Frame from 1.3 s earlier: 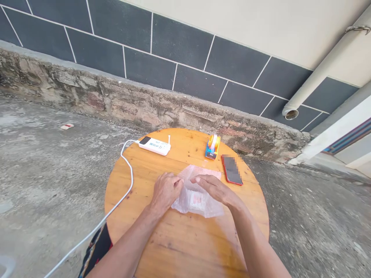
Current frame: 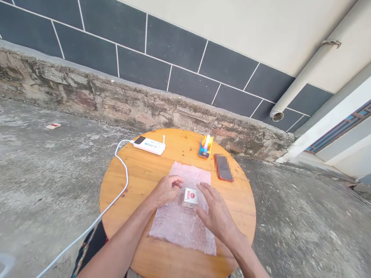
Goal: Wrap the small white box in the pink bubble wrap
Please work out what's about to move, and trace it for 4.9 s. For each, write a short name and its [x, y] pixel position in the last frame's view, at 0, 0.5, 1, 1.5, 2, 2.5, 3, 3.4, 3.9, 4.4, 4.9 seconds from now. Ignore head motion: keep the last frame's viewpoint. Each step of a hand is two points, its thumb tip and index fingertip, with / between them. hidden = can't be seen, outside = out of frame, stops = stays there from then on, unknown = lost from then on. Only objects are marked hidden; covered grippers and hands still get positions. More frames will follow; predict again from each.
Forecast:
small white box with red logo: [190, 198] [202, 196] [233, 201] stops
left hand: [175, 190]/[185, 183] [178, 192]/[187, 191] [177, 192]/[188, 193] [176, 194]/[188, 190] [175, 193]/[187, 184] [175, 194]/[187, 184] [175, 192]/[186, 176] [175, 193]/[186, 175] [175, 193]/[186, 174] [175, 192]/[185, 170] [175, 192]/[185, 171]
right hand: [201, 208]/[197, 186] [204, 204]/[202, 186] [232, 204]/[232, 188] [186, 210]/[190, 185] [192, 201]/[193, 185] [211, 185]/[205, 183] [219, 183]/[211, 181] stops

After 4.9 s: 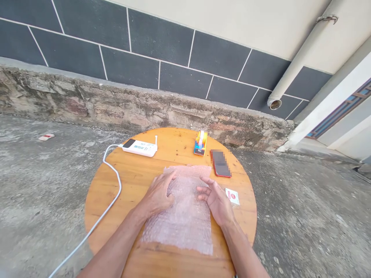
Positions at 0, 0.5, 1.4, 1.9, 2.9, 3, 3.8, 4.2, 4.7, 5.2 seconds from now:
small white box with red logo: [232, 197] [232, 197] [232, 197] [232, 197] [232, 197] [232, 197] [232, 197] [230, 198] [216, 200] [183, 194]
right hand: [214, 182]/[206, 179] [217, 183]/[206, 179] [217, 182]/[206, 179] [218, 182]/[204, 178] [219, 182]/[203, 179] [219, 181]/[203, 179] [240, 191]/[232, 181] [235, 205]/[238, 189] [216, 210]/[218, 193] [183, 204]/[185, 184]

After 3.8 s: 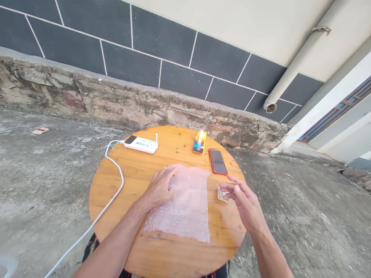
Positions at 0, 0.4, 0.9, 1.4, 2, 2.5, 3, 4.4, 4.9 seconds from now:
small white box with red logo: [224, 194] [226, 193] [212, 195] [182, 189] [181, 193] stops
left hand: [168, 190]/[180, 169] [168, 189]/[178, 170] [168, 189]/[177, 170] [170, 189]/[177, 171] [168, 189]/[179, 170] [168, 189]/[178, 171] [169, 182]/[178, 169] [164, 184]/[172, 177] [165, 186]/[171, 178]
right hand: [235, 185]/[229, 176] [230, 198]/[233, 185] [213, 202]/[215, 187] [183, 197]/[185, 179] [185, 202]/[185, 183] [194, 162]/[191, 162] [191, 167]/[189, 162] [199, 165]/[196, 162] [205, 164]/[201, 163]

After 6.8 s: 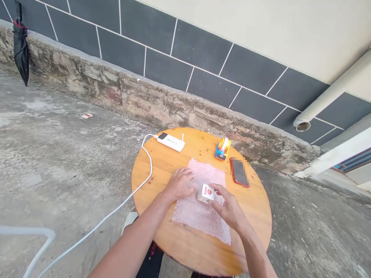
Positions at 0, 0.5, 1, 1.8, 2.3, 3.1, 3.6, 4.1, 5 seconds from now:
pink bubble wrap sheet: [203, 199] [203, 199] [203, 199] [203, 199] [203, 199] [210, 193] [209, 194] [211, 192] [216, 193]
left hand: [192, 187]/[196, 178] [191, 187]/[197, 178] [192, 187]/[197, 178] [192, 187]/[197, 179] [192, 187]/[197, 177] [199, 203]/[203, 207] [197, 202]/[199, 206] [198, 200]/[202, 205] [202, 198]/[208, 200]
right hand: [213, 200]/[209, 186] [212, 203]/[206, 187] [211, 203]/[206, 187] [213, 204]/[212, 182] [212, 231]/[202, 225] [225, 204]/[216, 203] [210, 175]/[202, 170] [210, 199]/[204, 184] [223, 195]/[213, 188]

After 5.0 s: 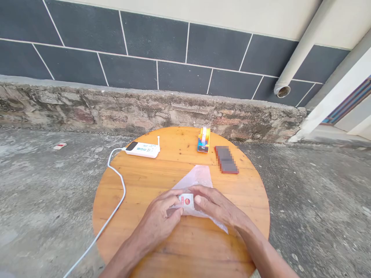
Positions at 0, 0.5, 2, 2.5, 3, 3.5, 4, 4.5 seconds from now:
small white box with red logo: [187, 203] [188, 203] [186, 215] [188, 214] [188, 212] [188, 213] [188, 215] [183, 217]
pink bubble wrap sheet: [197, 195] [194, 193] [194, 204] [193, 206] [198, 206] [199, 205] [197, 203] [196, 200]
left hand: [177, 209]/[185, 210] [180, 205]/[185, 206] [178, 223]/[181, 229] [175, 232]/[180, 235] [181, 216]/[186, 220] [184, 208]/[185, 211] [187, 209]/[182, 213] [179, 207]/[182, 199]
right hand: [196, 201]/[186, 195] [201, 199]/[201, 204] [197, 219]/[188, 206] [195, 223]/[185, 214] [200, 220]/[192, 204] [203, 207]/[211, 216] [209, 206]/[214, 212] [196, 223]/[182, 213]

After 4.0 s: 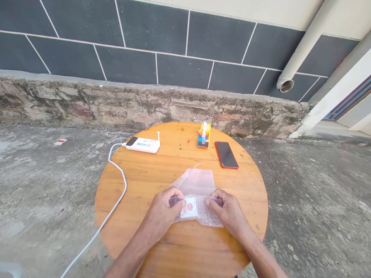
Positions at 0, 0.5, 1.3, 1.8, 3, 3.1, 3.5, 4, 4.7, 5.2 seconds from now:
small white box with red logo: [188, 208] [183, 212] [190, 221] stops
pink bubble wrap sheet: [197, 197] [196, 194] [192, 198] [195, 197] [190, 203] [189, 203] [191, 201] [193, 198] stops
left hand: [187, 202]/[182, 206] [179, 201]/[182, 193] [164, 212]/[161, 225] [170, 212]/[164, 223] [173, 212]/[167, 213] [174, 208]/[170, 210] [180, 205]/[178, 207] [186, 211]/[186, 211] [184, 215]/[194, 214] [186, 215]/[197, 214]
right hand: [209, 200]/[213, 206] [196, 216]/[182, 206] [193, 213]/[180, 207] [191, 215]/[181, 210] [193, 211]/[181, 206] [193, 211]/[180, 206] [191, 211]/[181, 212] [193, 211]/[184, 198] [198, 212]/[185, 198] [200, 207]/[189, 191]

